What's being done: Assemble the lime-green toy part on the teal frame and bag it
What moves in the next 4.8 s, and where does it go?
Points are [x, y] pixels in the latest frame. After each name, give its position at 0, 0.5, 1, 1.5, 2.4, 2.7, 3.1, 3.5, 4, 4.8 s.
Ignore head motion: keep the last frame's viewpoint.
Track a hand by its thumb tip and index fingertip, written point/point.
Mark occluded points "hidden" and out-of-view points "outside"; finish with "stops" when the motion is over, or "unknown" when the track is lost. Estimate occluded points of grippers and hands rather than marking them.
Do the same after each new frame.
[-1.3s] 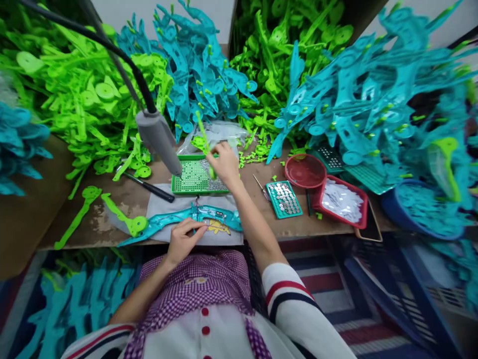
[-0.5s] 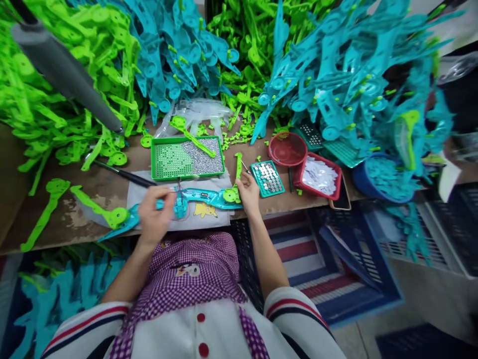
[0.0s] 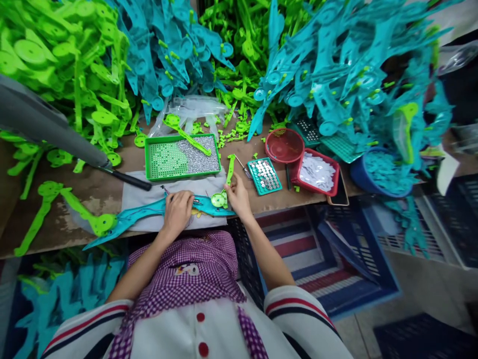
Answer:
thin electrical wire: hidden hidden hidden hidden hidden hidden hidden hidden [214, 182] [227, 172]
left hand: [193, 196]/[194, 197] [204, 205]/[207, 206] [208, 208]/[213, 191] [226, 202]/[229, 200] [227, 195]/[226, 196] [228, 193]/[228, 196] [228, 192]/[226, 196] [225, 190]/[225, 191] [224, 207]/[227, 199] [211, 189]/[226, 177]
right hand: [223, 182]/[228, 170] [215, 210]/[211, 217] [215, 204]/[215, 215] [229, 200]/[230, 204] [229, 195]/[229, 199] [229, 195]/[229, 200] [230, 195]/[228, 197] [229, 191]/[228, 194] [234, 172]/[233, 174] [242, 170]/[244, 174]

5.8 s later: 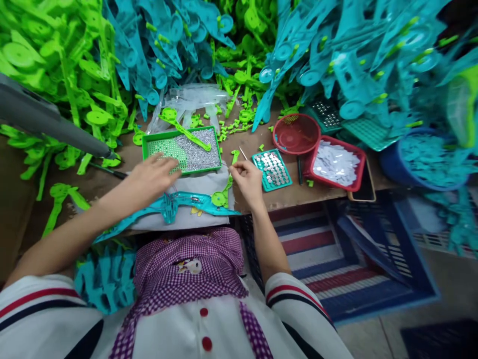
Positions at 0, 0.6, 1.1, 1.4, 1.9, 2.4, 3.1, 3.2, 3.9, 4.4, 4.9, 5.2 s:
thin electrical wire: [221, 177] [183, 189] [182, 189] [182, 188] [184, 187] [189, 188] [197, 189] [194, 189] [181, 192] stops
left hand: [169, 176]/[183, 176] [224, 203]/[225, 198] [224, 204]/[227, 199] [224, 204]/[227, 199] [224, 204]/[225, 201] [233, 172]/[241, 172] [227, 193]/[233, 189] [227, 192]/[232, 186] [220, 194]/[224, 193] [224, 196]/[223, 199] stops
right hand: [230, 169]/[231, 171] [239, 175]/[238, 177] [239, 178]/[237, 181] [238, 178]/[236, 180] [236, 177]/[236, 179] [238, 177]/[240, 178] [236, 177]/[237, 179] stops

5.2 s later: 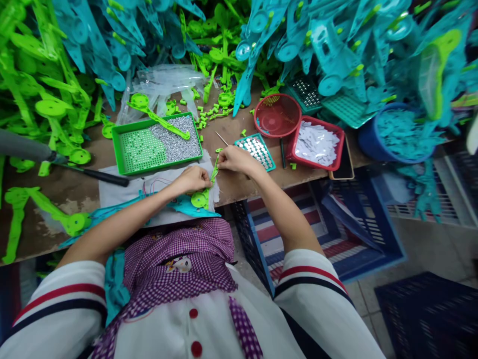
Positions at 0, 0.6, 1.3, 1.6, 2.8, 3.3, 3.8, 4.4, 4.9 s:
left hand: [211, 185]/[207, 187] [209, 185]/[213, 183] [210, 186]/[214, 184] [208, 186]/[215, 186] [201, 196]/[207, 195] [200, 195]/[206, 193] [205, 184]/[209, 183] [206, 181]/[210, 180] [207, 185]/[210, 183]
right hand: [220, 166]/[219, 167] [218, 166]/[216, 167] [217, 170]/[214, 165] [213, 183]/[207, 178] [210, 180]/[206, 179] [211, 182]/[206, 178] [208, 183]/[208, 176] [210, 184]/[209, 185] [210, 184]/[210, 183]

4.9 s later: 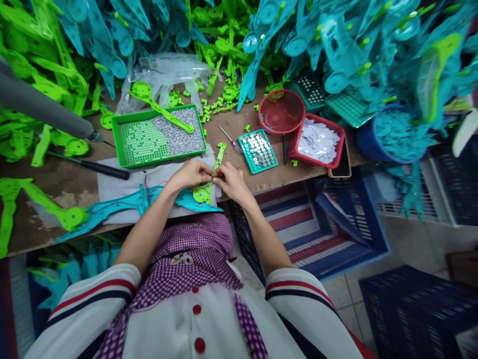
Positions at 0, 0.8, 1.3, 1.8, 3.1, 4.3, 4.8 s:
left hand: [211, 180]/[213, 178] [202, 192]/[202, 191] [197, 196]/[201, 191] [199, 199]/[206, 196] [189, 193]/[197, 192] [179, 199]/[189, 197] [174, 198]/[188, 199]
right hand: [214, 179]/[214, 178] [219, 178]/[219, 178] [208, 181]/[206, 179] [209, 180]/[207, 178] [211, 182]/[206, 177] [207, 198]/[192, 192] [208, 201]/[191, 196]

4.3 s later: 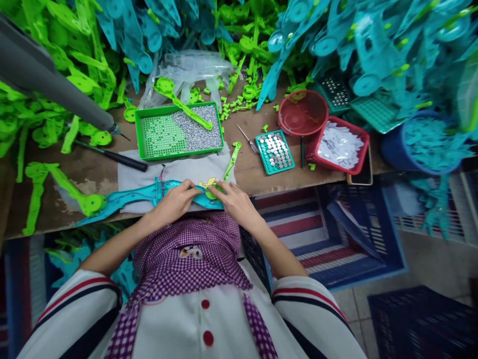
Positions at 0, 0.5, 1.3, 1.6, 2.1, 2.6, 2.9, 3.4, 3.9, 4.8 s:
lime-green plastic arm with round end: [226, 173] [227, 172] [227, 171] [228, 171] [228, 172] [228, 172] [228, 172] [228, 172] [228, 172] [224, 163]
clear plastic blade-shaped piece: hidden hidden hidden hidden hidden hidden [196, 65] [220, 140] [247, 163] [230, 167]
left hand: [193, 194]/[203, 193] [189, 192]/[201, 195] [188, 189]/[189, 196] [189, 187]/[188, 194] [183, 183]/[194, 190] [179, 179]/[193, 179] [176, 180]/[181, 166] [217, 153]/[218, 128] [218, 193]/[219, 167] [221, 183]/[215, 183]
right hand: [221, 195]/[205, 188] [221, 198]/[204, 193] [220, 197]/[205, 193] [221, 198]/[205, 192] [233, 127]/[225, 120] [187, 73]/[179, 68] [185, 75]/[176, 66] [227, 148]/[221, 131] [239, 169]/[240, 167] [224, 172]/[232, 159]

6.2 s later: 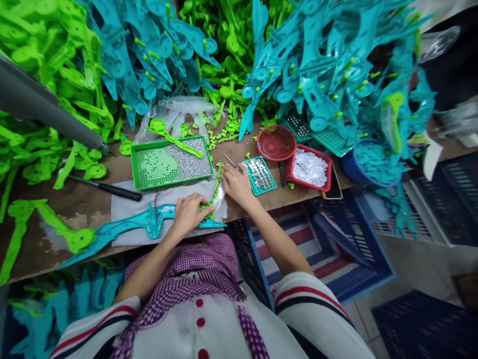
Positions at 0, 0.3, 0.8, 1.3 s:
left hand: [212, 206]/[207, 206] [211, 207]/[208, 206] [214, 205]/[212, 197] [214, 205]/[215, 194]
right hand: [222, 174]/[216, 171] [227, 158]/[222, 152] [225, 173]/[217, 167] [225, 176]/[218, 168]

